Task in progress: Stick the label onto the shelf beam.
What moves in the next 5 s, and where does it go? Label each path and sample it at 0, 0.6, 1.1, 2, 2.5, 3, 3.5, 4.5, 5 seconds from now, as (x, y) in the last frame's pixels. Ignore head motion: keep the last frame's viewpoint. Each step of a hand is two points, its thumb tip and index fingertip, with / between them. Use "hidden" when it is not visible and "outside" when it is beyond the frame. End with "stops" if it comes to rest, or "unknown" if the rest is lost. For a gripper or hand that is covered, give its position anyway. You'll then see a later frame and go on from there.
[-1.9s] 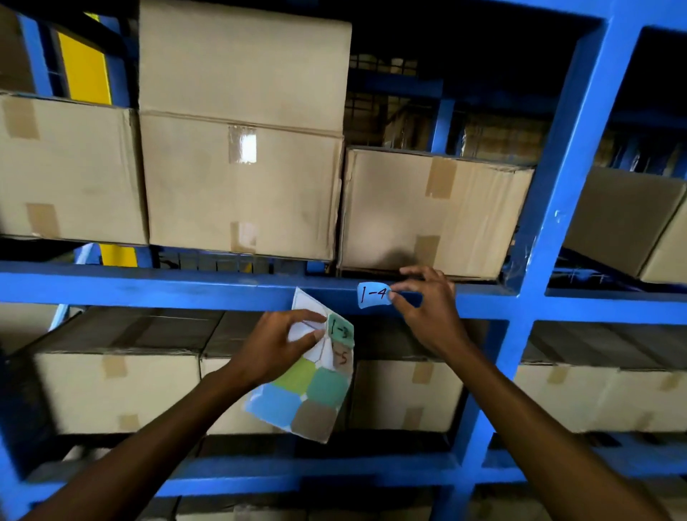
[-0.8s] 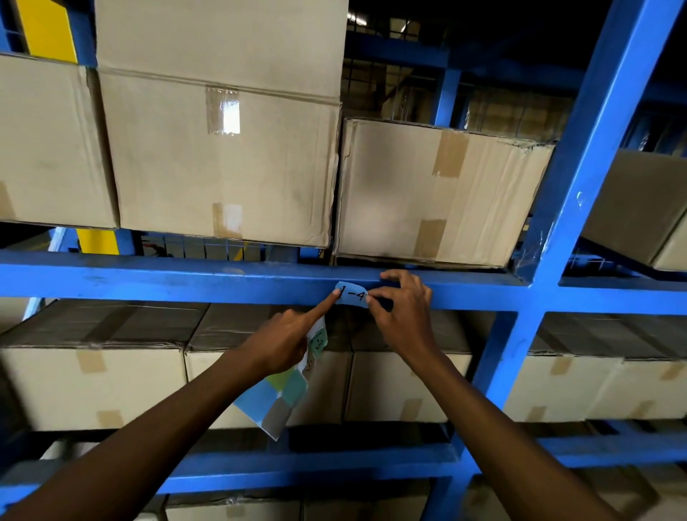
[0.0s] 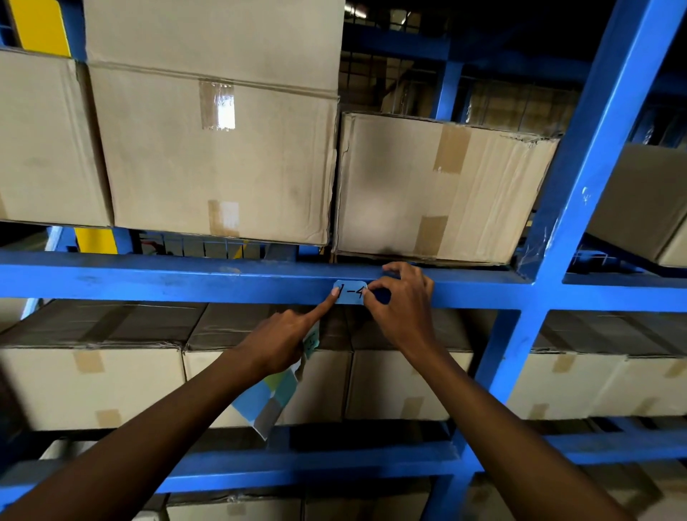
multicolored label sheet: (275, 378) (281, 370) (270, 371) (263, 383) (367, 386) (585, 341) (662, 305) (678, 239) outside
green I-3 label: (312, 339) (319, 334) (306, 335) (368, 349) (407, 358) (618, 297) outside outside outside
brown I-5 label: hidden hidden hidden hidden (401, 384) (619, 329) outside outside outside
left hand: (306, 339)/(335, 285) (312, 331)/(342, 278) (301, 333)/(331, 278) (293, 340)/(334, 293) (384, 353)/(383, 282) (570, 310)/(538, 240) (663, 271)/(648, 197) (676, 200)/outside outside
right hand: (366, 290)/(369, 285) (370, 288)/(383, 275) (368, 278)/(375, 263) (357, 301)/(372, 275) (438, 268)/(431, 269) (639, 294)/(632, 280) outside outside outside

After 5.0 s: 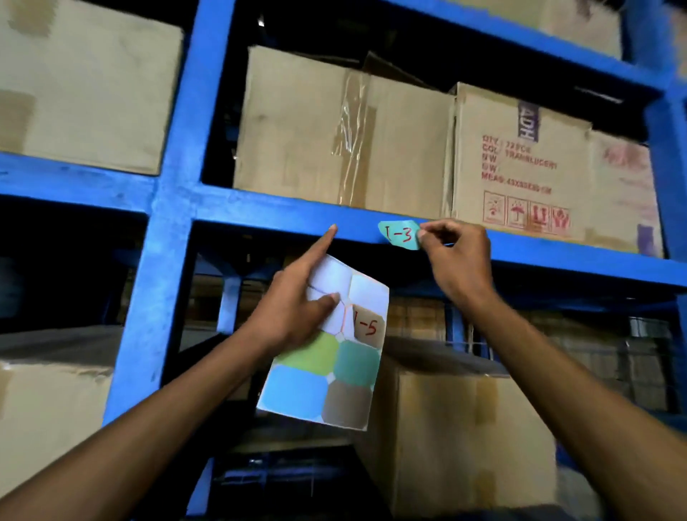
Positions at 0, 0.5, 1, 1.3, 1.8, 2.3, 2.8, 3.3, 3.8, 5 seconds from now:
multicolored label sheet: (331, 343) (350, 313) (331, 314) (334, 319) (331, 321) (326, 323) (326, 319) (328, 319) (335, 337) (371, 378)
brown I-5 label: (367, 327) (381, 308) hidden hidden hidden hidden hidden hidden hidden (398, 350)
left hand: (334, 291)/(335, 220) (364, 270)/(396, 208) (352, 269)/(380, 211) (354, 273)/(387, 215) (349, 275)/(382, 215) (347, 282)/(380, 218) (342, 275)/(383, 215) (348, 271)/(380, 207) (347, 286)/(382, 219) (359, 330)/(323, 251)
right hand: (422, 231)/(416, 230) (414, 225)/(407, 223) (409, 221)/(404, 217) (413, 222)/(408, 220) (412, 223)/(408, 221) (409, 222)/(409, 225) (411, 226)/(411, 213) (419, 236)/(414, 208) (416, 263)/(409, 224) (415, 358)/(409, 331)

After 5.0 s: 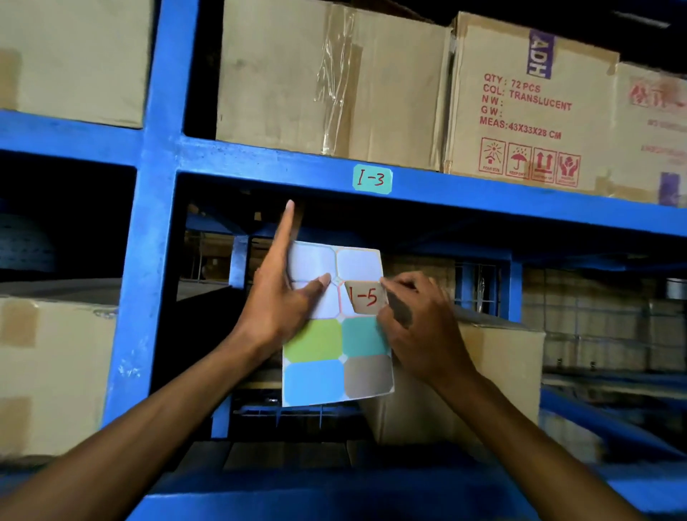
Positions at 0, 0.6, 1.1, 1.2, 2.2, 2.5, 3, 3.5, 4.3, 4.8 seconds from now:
multicolored label sheet: (338, 322) (290, 396) (245, 412) (238, 408) (198, 404) (184, 428) (267, 520) outside outside outside
brown I-5 label: (366, 298) (328, 355) (288, 366) (279, 363) (255, 358) (253, 391) (359, 478) outside outside (391, 515)
left hand: (328, 278)/(291, 202) (280, 333)/(244, 249) (232, 351)/(190, 252) (225, 350)/(185, 251) (192, 361)/(159, 271) (189, 386)/(176, 297) (282, 476)/(303, 407) outside/(368, 485) outside/(380, 496) outside/(378, 489)
right hand: (382, 305)/(382, 281) (329, 353)/(334, 339) (302, 365)/(299, 350) (290, 358)/(291, 343) (290, 359)/(283, 356) (277, 379)/(277, 386) (377, 465)/(386, 439) outside/(413, 510) (407, 520)/(405, 511) (406, 517)/(404, 504)

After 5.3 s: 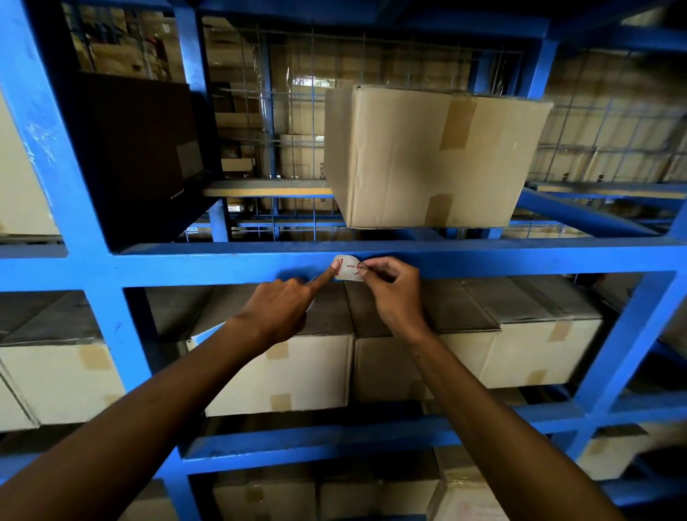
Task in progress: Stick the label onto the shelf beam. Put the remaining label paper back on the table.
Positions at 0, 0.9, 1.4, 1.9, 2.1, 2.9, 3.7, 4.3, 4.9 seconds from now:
multicolored label sheet: (213, 334) (209, 333) (208, 333) (207, 332) (211, 329) (205, 338) (300, 322) (233, 361) hidden
brown I-5 label: (349, 269) (352, 266) (352, 267) (355, 267) (355, 267) (353, 267) (353, 267) (324, 266) (324, 266)
left hand: (305, 300)/(338, 253) (305, 300)/(337, 251) (306, 299)/(338, 250) (307, 299)/(337, 250) (310, 296)/(343, 246) (298, 306)/(337, 262) (294, 322)/(324, 269) (239, 327)/(233, 252) outside
right hand: (362, 268)/(361, 260) (369, 262)/(369, 257) (369, 261)/(370, 261) (378, 257)/(383, 260) (361, 261)/(375, 237) (364, 274)/(372, 239) (357, 270)/(364, 238) (308, 314)/(325, 294) unknown

